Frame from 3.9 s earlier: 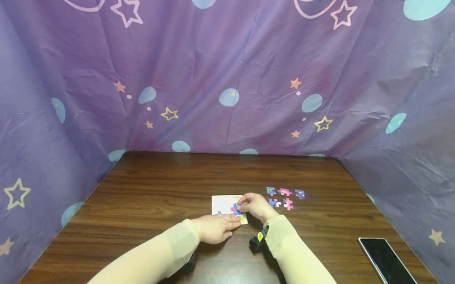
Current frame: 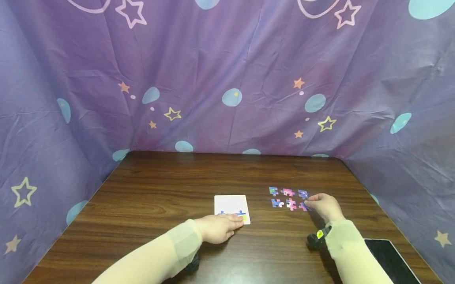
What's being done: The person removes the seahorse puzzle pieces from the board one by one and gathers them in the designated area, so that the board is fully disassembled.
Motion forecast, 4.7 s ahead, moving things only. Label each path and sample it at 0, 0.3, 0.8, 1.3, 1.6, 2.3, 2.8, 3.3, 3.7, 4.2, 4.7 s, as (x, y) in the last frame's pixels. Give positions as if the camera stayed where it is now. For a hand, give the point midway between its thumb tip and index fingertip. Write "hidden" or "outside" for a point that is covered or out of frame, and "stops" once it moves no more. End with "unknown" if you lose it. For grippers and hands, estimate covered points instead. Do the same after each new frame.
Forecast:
right hand: (310, 201) (292, 197) (253, 207) (251, 212) (251, 212) (251, 212) (233, 209) (229, 214) stops

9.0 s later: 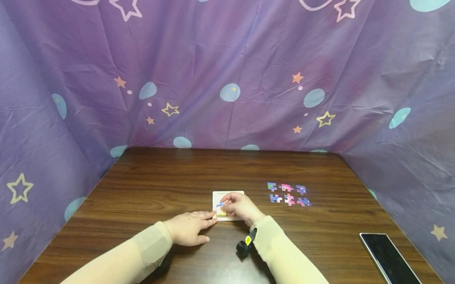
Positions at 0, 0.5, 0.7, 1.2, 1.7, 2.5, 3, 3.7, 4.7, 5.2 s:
blue and pale yellow corner puzzle piece: (222, 207) (224, 204) (228, 201) (240, 202) (266, 206) (279, 212) (279, 213) hidden (279, 213) (279, 213)
right hand: (227, 205) (230, 200) (233, 197) (245, 197) (271, 201) (283, 208) (283, 207) (247, 200) (234, 211) (234, 211)

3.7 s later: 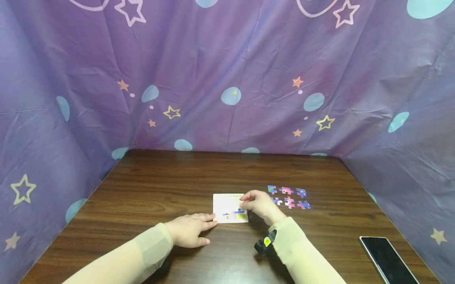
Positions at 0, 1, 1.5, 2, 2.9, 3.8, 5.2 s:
right hand: (247, 202) (234, 213) stops

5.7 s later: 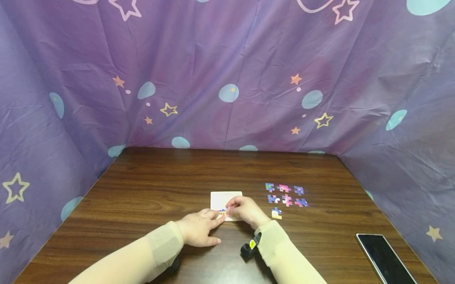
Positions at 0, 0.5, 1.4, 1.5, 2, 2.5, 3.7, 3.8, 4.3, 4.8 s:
pink, yellow and blue edge puzzle piece: (224, 212) (225, 211) (232, 208) (234, 207) (250, 203) (277, 205) (290, 214) stops
right hand: (234, 209) (235, 207) (241, 203) (242, 202) (259, 200) (284, 201) (298, 212) (298, 211) (282, 204) (248, 204)

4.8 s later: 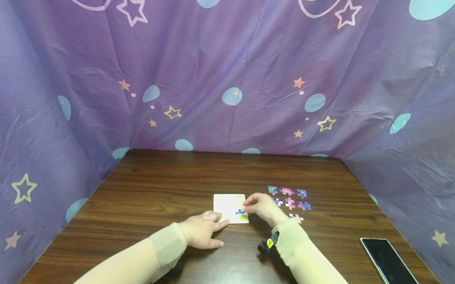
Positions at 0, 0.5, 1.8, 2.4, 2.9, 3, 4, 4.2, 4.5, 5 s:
blue and bright yellow corner puzzle piece: (241, 215) (240, 214) (241, 213) (241, 213) (241, 213) (241, 213) (241, 210) (250, 210) (273, 210) hidden
right hand: (250, 206) (245, 212) (245, 212) (246, 212) (246, 210) (246, 210) (246, 204) (255, 204) (276, 205) unknown

